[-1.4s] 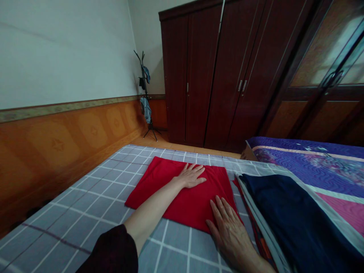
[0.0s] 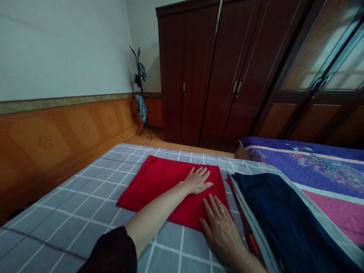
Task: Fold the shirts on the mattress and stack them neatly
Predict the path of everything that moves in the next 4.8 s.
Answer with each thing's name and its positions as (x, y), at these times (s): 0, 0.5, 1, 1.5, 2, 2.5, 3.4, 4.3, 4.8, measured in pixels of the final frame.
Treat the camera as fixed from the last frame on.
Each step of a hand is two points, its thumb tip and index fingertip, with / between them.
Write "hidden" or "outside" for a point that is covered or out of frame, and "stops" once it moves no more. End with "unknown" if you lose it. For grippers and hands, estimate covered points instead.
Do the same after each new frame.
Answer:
left hand: (214, 184)/(211, 172) (173, 182)/(172, 168) (150, 189)/(151, 173) (145, 214)/(149, 192) (155, 203)/(154, 185) (183, 203)/(184, 184) (163, 196)/(166, 180) (157, 187)/(157, 171) (158, 188)/(155, 170)

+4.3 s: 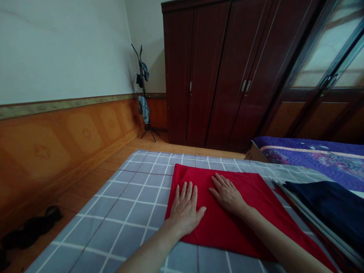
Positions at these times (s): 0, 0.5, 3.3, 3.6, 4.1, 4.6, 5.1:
red shirt: (227, 209) (227, 209) (225, 209) (214, 207) (196, 203) (197, 201) (198, 200)
left hand: (206, 209)/(197, 186) (208, 211)/(193, 186) (169, 180)/(167, 171) (167, 179)/(165, 171) (170, 176)/(169, 174) (181, 186)/(178, 176) (178, 188)/(180, 178)
right hand: (210, 190)/(210, 178) (190, 180)/(190, 170) (305, 230)/(303, 238) unknown

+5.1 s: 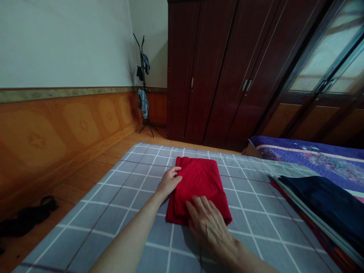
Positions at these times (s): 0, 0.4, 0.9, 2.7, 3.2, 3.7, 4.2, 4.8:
left hand: (181, 178)/(182, 169) (180, 174)/(180, 168) (185, 174)/(187, 166) (194, 188)/(183, 168) (194, 189)/(185, 171) (195, 191)/(186, 174) (178, 186)/(178, 185) (209, 205)/(197, 182)
right hand: (194, 217)/(185, 203) (188, 209)/(185, 211) (184, 216)/(183, 217) unknown

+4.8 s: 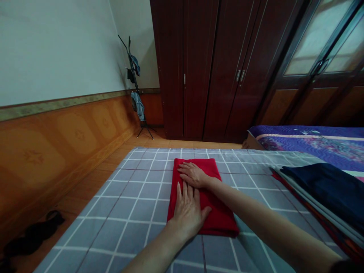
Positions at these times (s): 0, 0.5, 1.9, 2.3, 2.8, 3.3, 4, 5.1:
left hand: (211, 207)/(197, 183) (212, 207)/(203, 187) (206, 198)/(190, 180) (206, 199)/(191, 180) (205, 199)/(193, 179) (225, 231)/(224, 231) (218, 215)/(214, 195) (213, 214)/(194, 183)
right hand: (181, 174)/(178, 169) (176, 165)/(176, 160) (174, 168)/(175, 157) (186, 171)/(187, 160) (205, 164)/(207, 155) (213, 163)/(216, 166) (200, 168)/(205, 156) (201, 192)/(200, 175)

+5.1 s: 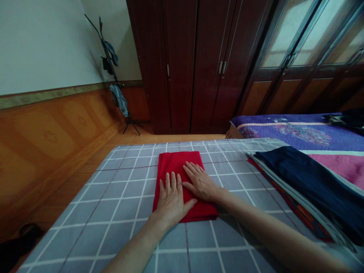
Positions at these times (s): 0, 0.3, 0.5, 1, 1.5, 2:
red shirt: (183, 184) (183, 184) (183, 184) (183, 184) (174, 189) (184, 188)
left hand: (196, 202)/(178, 176) (196, 203)/(179, 176) (201, 202)/(200, 183) (204, 169)/(201, 159) (166, 167)/(158, 162) unknown
right hand: (184, 183)/(183, 167) (219, 252)/(205, 216) (222, 259)/(207, 218) (225, 263)/(208, 218) (224, 247)/(211, 210) (216, 217)/(217, 210)

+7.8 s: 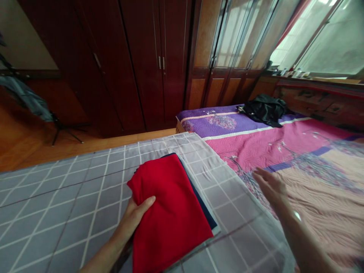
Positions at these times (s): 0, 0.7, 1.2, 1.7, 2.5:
red shirt: (168, 209) (165, 205) (101, 199) (32, 231) (35, 232)
stack of folded shirts, navy topmost: (199, 205) (163, 211) (97, 214) (47, 230) (65, 216)
left hand: (154, 195)/(153, 190) (146, 205)/(142, 184) (60, 204)/(76, 175) outside/(7, 211) outside
right hand: (242, 175)/(243, 170) (169, 192)/(175, 195) (114, 187)/(130, 176) (57, 211)/(72, 201) (70, 201)/(84, 193)

